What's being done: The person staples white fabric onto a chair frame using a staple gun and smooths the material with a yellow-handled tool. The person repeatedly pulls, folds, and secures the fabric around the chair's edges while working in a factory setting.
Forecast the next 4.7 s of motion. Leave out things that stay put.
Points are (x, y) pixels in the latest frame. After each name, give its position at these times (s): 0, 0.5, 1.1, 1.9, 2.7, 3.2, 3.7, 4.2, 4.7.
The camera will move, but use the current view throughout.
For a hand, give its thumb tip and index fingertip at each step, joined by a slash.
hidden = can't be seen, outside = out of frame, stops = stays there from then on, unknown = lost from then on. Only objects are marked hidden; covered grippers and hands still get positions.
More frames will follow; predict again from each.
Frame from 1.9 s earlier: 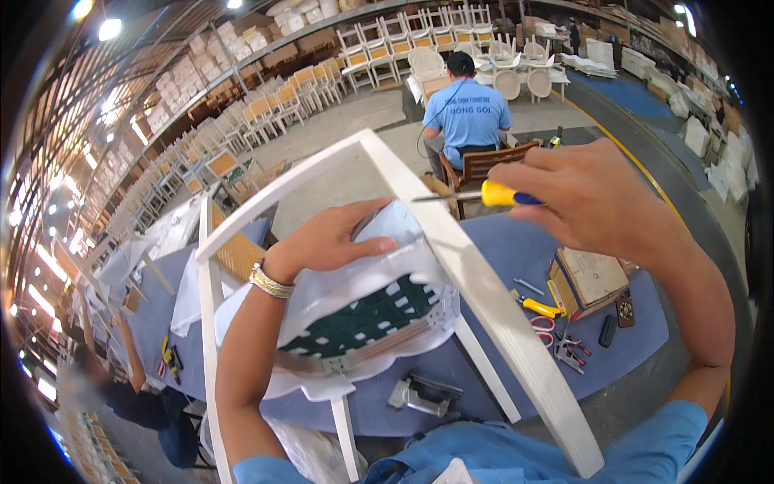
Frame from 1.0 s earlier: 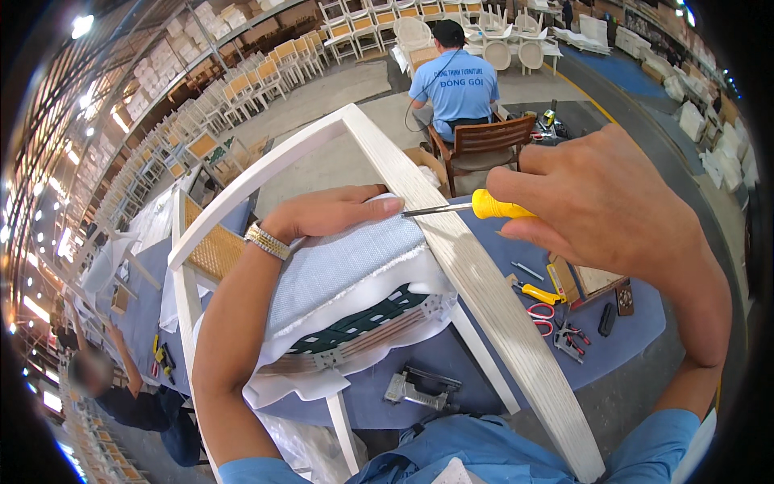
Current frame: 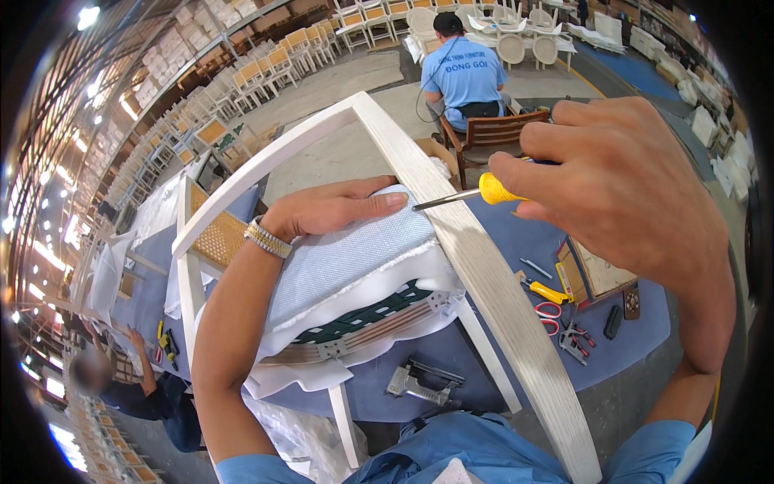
white wooden chair with light blue seat: (357, 284) (357, 292) (361, 293) stops
yellow-handled screwdriver: (486, 189) (458, 186) (506, 195) (508, 192) (513, 188) (508, 190) (510, 191) (500, 187) (502, 178)
left hand: (401, 204)/(387, 181) (402, 212)/(405, 193) (411, 207)/(414, 183) (413, 207)/(413, 189) (414, 206)/(412, 192) (414, 206)/(413, 188) (414, 209)/(415, 190) (411, 209)/(405, 185) (424, 207)/(410, 195)
right hand: (542, 215)/(523, 173) (515, 195)/(492, 160) (533, 203)/(525, 178) (543, 210)/(526, 166) (535, 189)/(531, 175) (535, 198)/(520, 168) (531, 190)/(535, 181) (525, 193)/(528, 166) (512, 171)/(526, 172)

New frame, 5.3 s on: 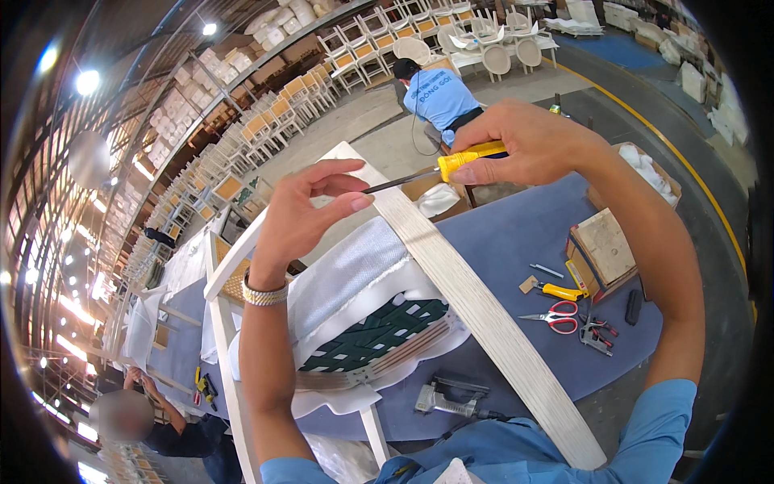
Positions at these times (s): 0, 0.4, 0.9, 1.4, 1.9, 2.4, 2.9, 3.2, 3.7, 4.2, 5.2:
white wooden chair with light blue seat: (360, 309) (360, 309) (360, 309) (360, 309) (360, 309) (360, 309) (366, 313) (363, 314) (380, 297) (369, 306) (380, 300)
yellow-handled screwdriver: (446, 167) (570, 238) (534, 350) (534, 350) (534, 350) (534, 350) (534, 350) (534, 350) (534, 350) (534, 350) (480, 414)
left hand: (364, 191)/(362, 176) (364, 381)/(377, 375) (447, 429)/(450, 427) (424, 444)/(425, 435) (393, 480)/(379, 471) outside/(255, 469) outside/(273, 478) outside/(274, 476) outside/(260, 477) (280, 481)/(260, 465) (322, 343)/(301, 280)
right hand: (462, 180)/(468, 164) (567, 246)/(566, 233) (518, 333)/(518, 325) unknown

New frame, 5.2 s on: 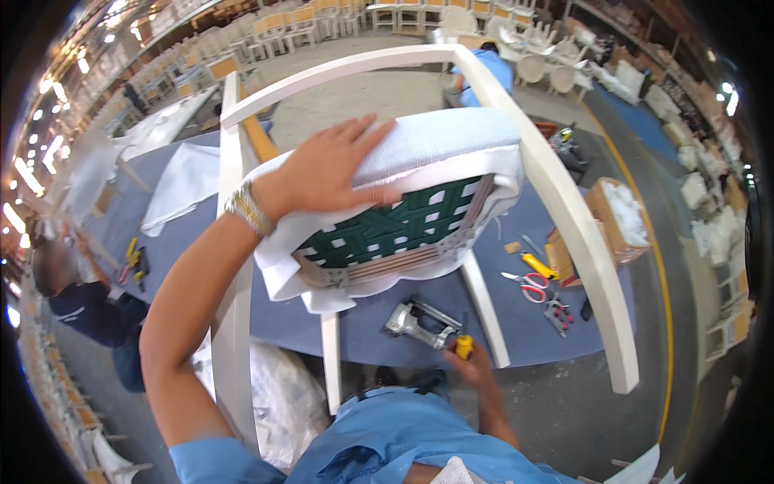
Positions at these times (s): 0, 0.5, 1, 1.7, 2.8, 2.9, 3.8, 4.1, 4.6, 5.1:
white wooden chair with light blue seat: (387, 206) (411, 196) (421, 192) (409, 198) (377, 200) (373, 199) (387, 200) (383, 203) (392, 204) (380, 209)
yellow-handled screwdriver: (464, 345) (333, 80) (262, 43) (245, 163) (544, 116) (535, 122) (542, 103) (544, 106) (556, 103) (640, 187)
left hand: (394, 197)/(386, 129) (389, 301)/(404, 262) (397, 294)/(409, 266) (388, 297)/(399, 268) (309, 138)/(321, 51) (234, 39)/(279, 37) (447, 154)/(430, 120) (470, 176)/(478, 117) (487, 165)/(483, 112) (478, 158)/(492, 112)
right hand: (447, 353)/(451, 347) (293, 87)/(303, 92) (220, 51)/(243, 64) (230, 199)/(246, 193) (536, 111)/(525, 116) (524, 124)/(519, 124) (531, 93)/(521, 107) (533, 102)/(524, 113) (547, 94)/(531, 112) (627, 182)/(627, 186)

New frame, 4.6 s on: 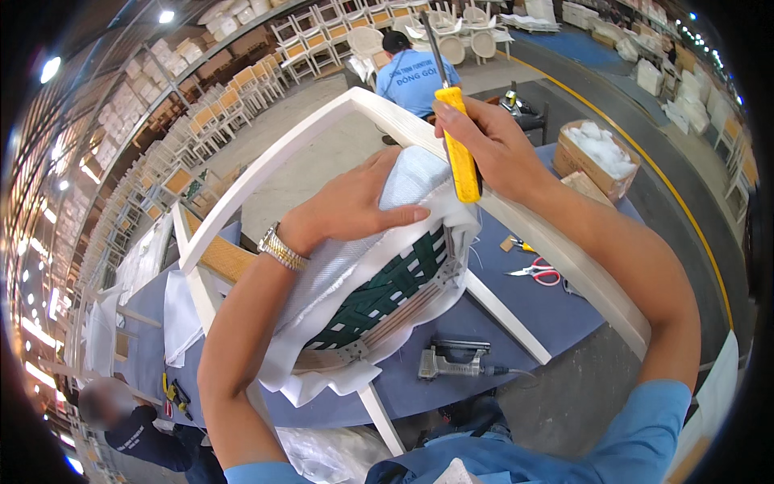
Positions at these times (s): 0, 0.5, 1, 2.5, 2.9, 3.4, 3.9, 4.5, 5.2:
white wooden chair with light blue seat: (369, 266) (369, 276) (345, 296) (369, 277) (383, 273) (389, 272) (386, 283) (385, 274) (366, 272)
yellow-handled screwdriver: (453, 119) (595, 137) (550, 312) stops
thin metal tucking rod: hidden hidden hidden hidden (456, 108) (456, 120) (411, 150) (471, 128) (420, 140)
left hand: (422, 213)/(398, 152) (411, 210)/(403, 152) (399, 225)/(390, 162) (431, 204)/(420, 154) (413, 212)/(401, 157) (414, 210)/(402, 156) (419, 220)/(404, 152) (417, 217)/(405, 152) (410, 219)/(389, 156)
right hand: (441, 111)/(438, 136) (579, 138)/(581, 137) (523, 275)/(522, 266) (455, 61)/(440, 50) (430, 142)/(443, 133) (440, 149)/(439, 145) (427, 154)/(434, 147) (440, 159)/(454, 151) (434, 143)/(440, 139)

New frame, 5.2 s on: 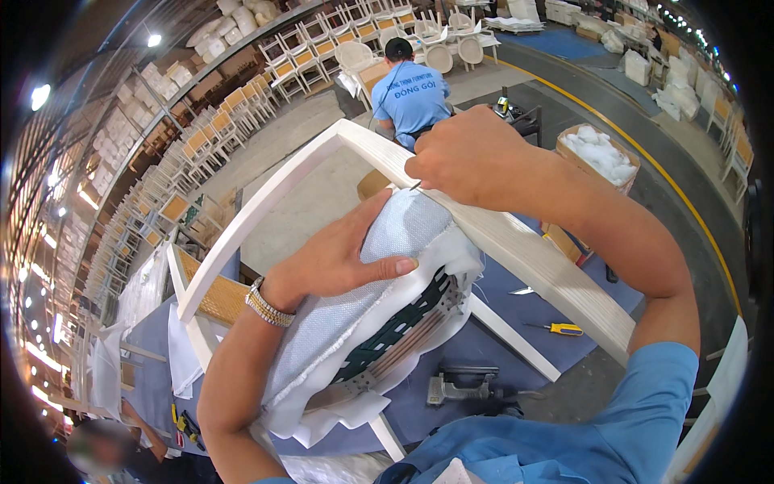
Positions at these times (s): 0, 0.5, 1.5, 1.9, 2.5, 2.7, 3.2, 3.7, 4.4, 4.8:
white wooden chair with light blue seat: (369, 309) (369, 312) (368, 311) (372, 306) (381, 292) (376, 297) (366, 328) (366, 328) (368, 304) (363, 302)
thin metal tucking rod: (417, 185) (416, 191) (408, 197) (432, 227) (535, 265) (551, 271) (574, 280) (571, 282) (571, 282) hidden
silver pneumatic staple gun: (463, 387) (463, 387) (463, 387) (463, 387) (463, 387) (463, 387) (463, 387) (463, 387) (495, 373) (553, 316)
left hand: (411, 270)/(384, 195) (412, 271)/(385, 195) (412, 269)/(382, 192) (418, 268)/(388, 199) (475, 221)/(457, 175) (521, 261)/(499, 211) (508, 410)/(492, 384) (452, 467)/(452, 456) (421, 461)/(399, 461) (417, 461)/(401, 462)
right hand: (432, 181)/(438, 174) (431, 189)/(430, 185) (425, 192)/(431, 181) (445, 230)/(430, 213) (614, 141)/(614, 145) (600, 242)/(597, 242) (566, 298)/(566, 290) (506, 382)/(501, 372) (507, 391)/(507, 371) (553, 330)/(558, 316)

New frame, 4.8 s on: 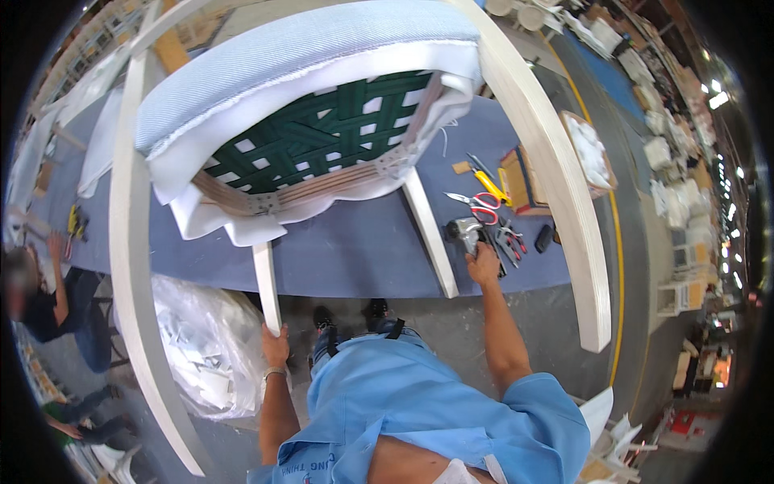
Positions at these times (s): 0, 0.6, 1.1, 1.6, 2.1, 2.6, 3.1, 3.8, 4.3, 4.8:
white wooden chair with light blue seat: (308, 121) (331, 116) (345, 89) (405, 79) (432, 73) (427, 72) (338, 63) (300, 77) (333, 111) (356, 105)
left hand: (284, 325)/(268, 321) (296, 321)/(290, 321) (284, 324)/(282, 331) (256, 325)/(248, 331) (259, 215)/(256, 194) (253, 204)/(260, 195) (120, 290)/(136, 264) (84, 270)/(100, 244) (119, 227)/(130, 196) (135, 282)/(132, 246)
right hand: (467, 254)/(477, 244) (629, 312)/(637, 243) (611, 212)/(632, 167) (612, 235)/(623, 211) (566, 217)/(569, 199) (447, 105)/(444, 81) (308, 87)/(308, 53) (483, 210)/(494, 198) (435, 299)/(449, 295) (484, 149)/(427, 119)

